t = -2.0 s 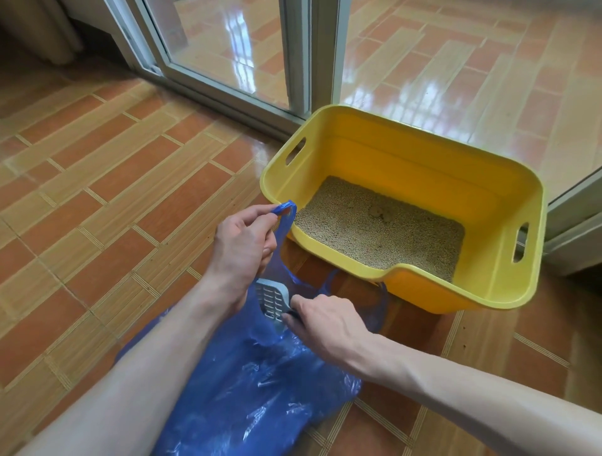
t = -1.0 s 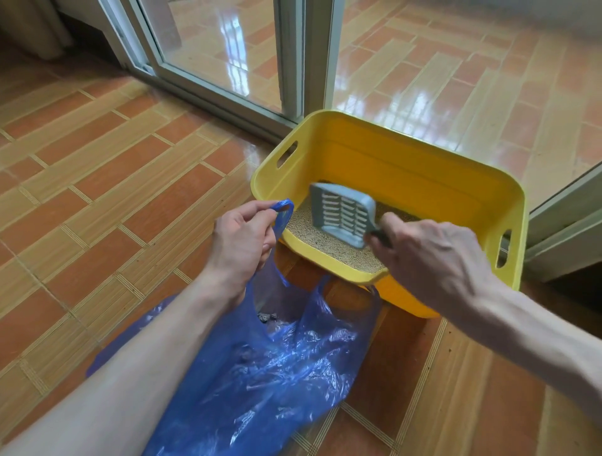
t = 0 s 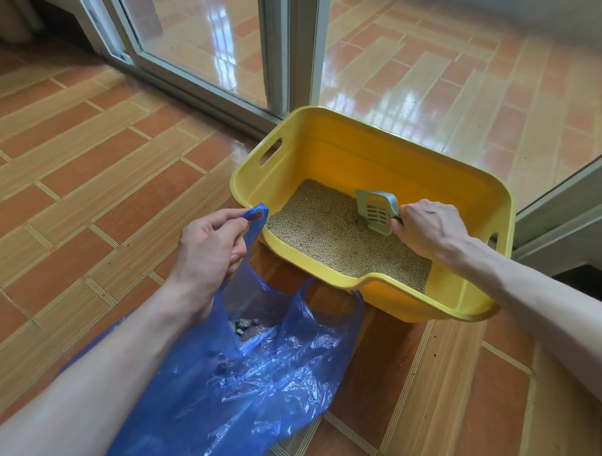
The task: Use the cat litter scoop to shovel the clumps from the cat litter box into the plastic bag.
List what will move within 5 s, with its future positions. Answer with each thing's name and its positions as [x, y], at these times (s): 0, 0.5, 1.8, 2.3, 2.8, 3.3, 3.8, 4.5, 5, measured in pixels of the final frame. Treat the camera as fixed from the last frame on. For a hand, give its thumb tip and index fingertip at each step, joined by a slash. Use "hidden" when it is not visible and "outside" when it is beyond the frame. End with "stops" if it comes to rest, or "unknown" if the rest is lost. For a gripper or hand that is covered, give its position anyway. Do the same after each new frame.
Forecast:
light blue slotted litter scoop: [379, 212] [374, 227] [353, 232] [356, 232] [357, 228] [354, 221] [294, 267] [257, 309] [245, 306]
blue plastic bag: [240, 371] [240, 371] [242, 371] [242, 372] [242, 371] [240, 374] [230, 381] [217, 398] [216, 401]
right hand: [397, 213]/[411, 223] [388, 228]/[402, 234] [368, 236]/[389, 258] [372, 236]/[396, 259] [373, 234]/[396, 257] [370, 229]/[398, 252] [320, 270]/[370, 288] [268, 309]/[295, 318] [277, 321]/[283, 313]

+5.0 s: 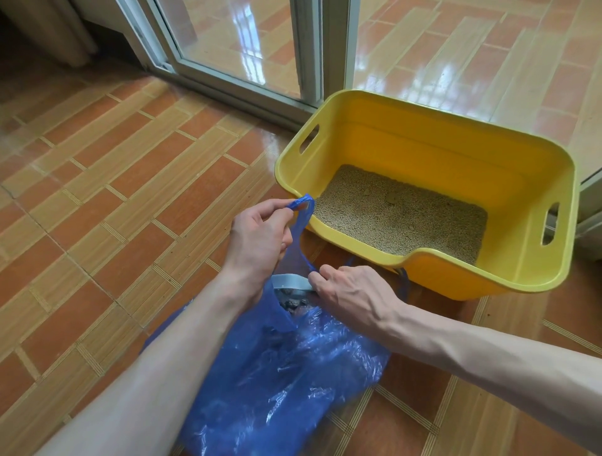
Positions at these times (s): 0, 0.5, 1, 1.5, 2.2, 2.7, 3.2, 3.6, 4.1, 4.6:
light blue slotted litter scoop: [294, 286] [321, 249] [400, 164] [423, 170] [398, 208] [377, 225] [382, 209] [389, 199] [386, 202] [382, 191]
blue plastic bag: [279, 365] [283, 359] [288, 347] stops
right hand: [325, 300]/[331, 291] [342, 256]/[368, 257] [418, 173]/[444, 182] [439, 175]/[461, 183] [414, 206]/[421, 204] [392, 225]/[412, 237] [400, 213]/[415, 229] [404, 205]/[417, 226] [401, 209]/[419, 229] [401, 199]/[420, 225]

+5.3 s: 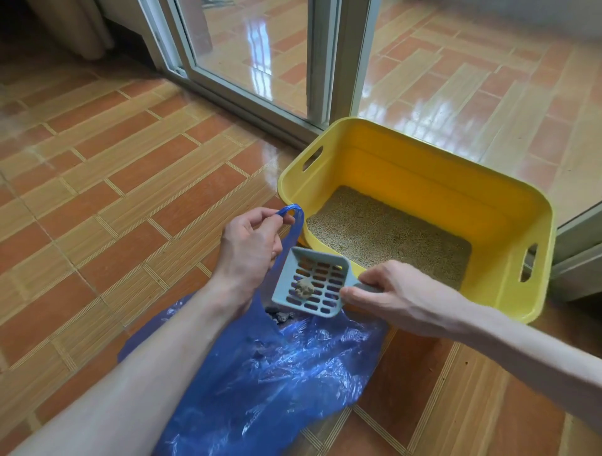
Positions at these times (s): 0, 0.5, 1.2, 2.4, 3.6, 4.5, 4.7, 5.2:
light blue slotted litter scoop: [318, 282] [293, 298] [288, 284] [384, 199] [372, 219] [382, 226] [383, 221] [358, 218]
blue plastic bag: [265, 369] [265, 375] [264, 373] [273, 356] [275, 358] [274, 360] stops
right hand: [343, 289]/[381, 306] [303, 304]/[328, 319] [324, 300]/[326, 297] [402, 203]/[418, 212] [386, 227]/[398, 245] [395, 230]/[402, 255] [396, 226]/[402, 251] [382, 224]/[400, 257]

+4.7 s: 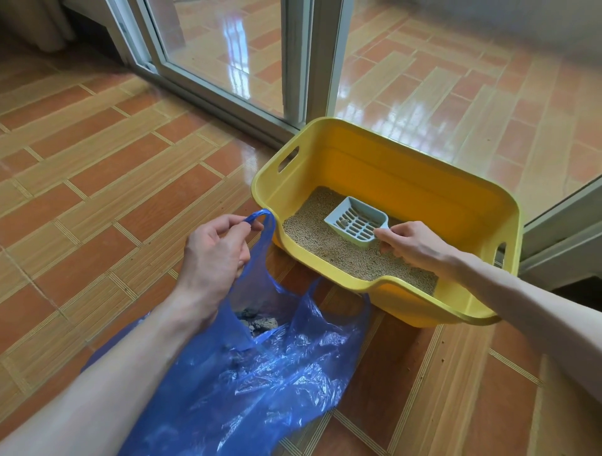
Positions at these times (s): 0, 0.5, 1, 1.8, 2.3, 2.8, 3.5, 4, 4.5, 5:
light blue slotted litter scoop: [360, 223] [327, 236] [281, 307] [266, 311] [269, 305] [252, 317] [266, 286] [413, 260] [422, 269] [534, 342]
blue plastic bag: [247, 372] [246, 377] [235, 392] [233, 392] [235, 391] [232, 395] [237, 387] stops
left hand: [243, 225]/[259, 230] [242, 224]/[259, 230] [238, 221]/[254, 227] [236, 224]/[254, 229] [232, 220]/[249, 224] [231, 220]/[249, 223] [231, 219]/[248, 223] [244, 223]/[262, 226] stops
right hand: [373, 228]/[380, 253] [356, 227]/[375, 261] [308, 293]/[341, 315] [291, 319]/[306, 324] [305, 315]/[322, 321] [291, 318]/[298, 316] [337, 290]/[347, 281] [433, 254]/[441, 245] [439, 265]/[449, 258] [395, 224]/[395, 202]

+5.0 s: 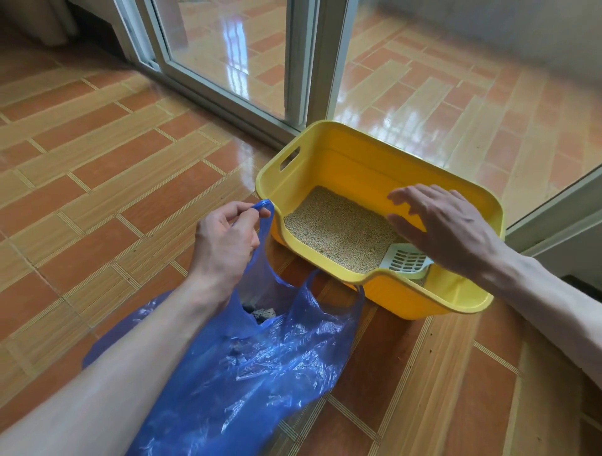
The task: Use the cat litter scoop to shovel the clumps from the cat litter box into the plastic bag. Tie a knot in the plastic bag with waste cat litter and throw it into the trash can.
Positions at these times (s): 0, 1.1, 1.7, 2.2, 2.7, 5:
blue plastic bag: [245, 363] [228, 365] [225, 360] [244, 391] [245, 360] [260, 310]
left hand: [250, 212]/[266, 216] [222, 200]/[234, 210] [190, 189]/[161, 201] [122, 150]/[49, 197] outside/[57, 124] [268, 176]/[265, 233]
right hand: [389, 219]/[390, 200] [284, 280]/[281, 267] [332, 253]/[329, 258] [380, 218]/[358, 192] [435, 75]/[383, 52] [172, 125]/[171, 145]

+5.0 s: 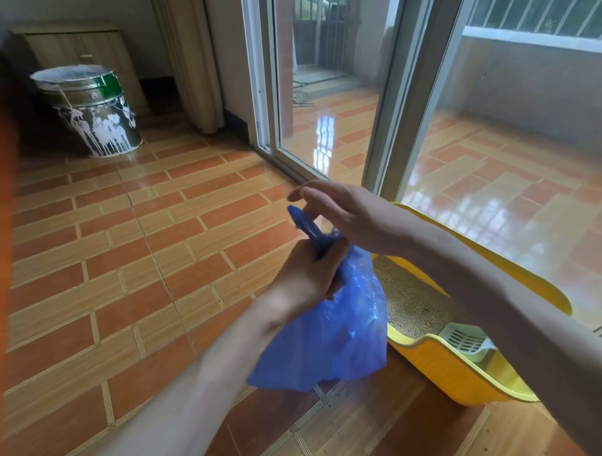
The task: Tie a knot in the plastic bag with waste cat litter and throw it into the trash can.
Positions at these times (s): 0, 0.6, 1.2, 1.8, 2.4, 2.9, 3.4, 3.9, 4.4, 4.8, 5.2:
blue plastic bag: [329, 324] [313, 334] [337, 326] [344, 325] [336, 318] [329, 325] [329, 332] [329, 337] [331, 336] [323, 320] [345, 222]
left hand: [348, 237]/[339, 274] [352, 261]/[355, 258] [346, 268]/[356, 243] [344, 267]/[337, 254] [305, 252]/[296, 274] [291, 275]/[271, 307] [273, 299]/[254, 330] [264, 311]/[252, 343] [267, 299]/[269, 327] [255, 251]/[261, 278] [291, 186]/[310, 196]
right hand: [306, 204]/[297, 212] [346, 293]/[346, 295] [361, 274]/[347, 251] [337, 242]/[324, 253] [370, 236]/[368, 246] [392, 245]/[393, 254] [409, 262]/[406, 267] [420, 272]/[417, 275] [426, 264]/[419, 273] [404, 225]/[399, 238] [387, 156]/[369, 144]

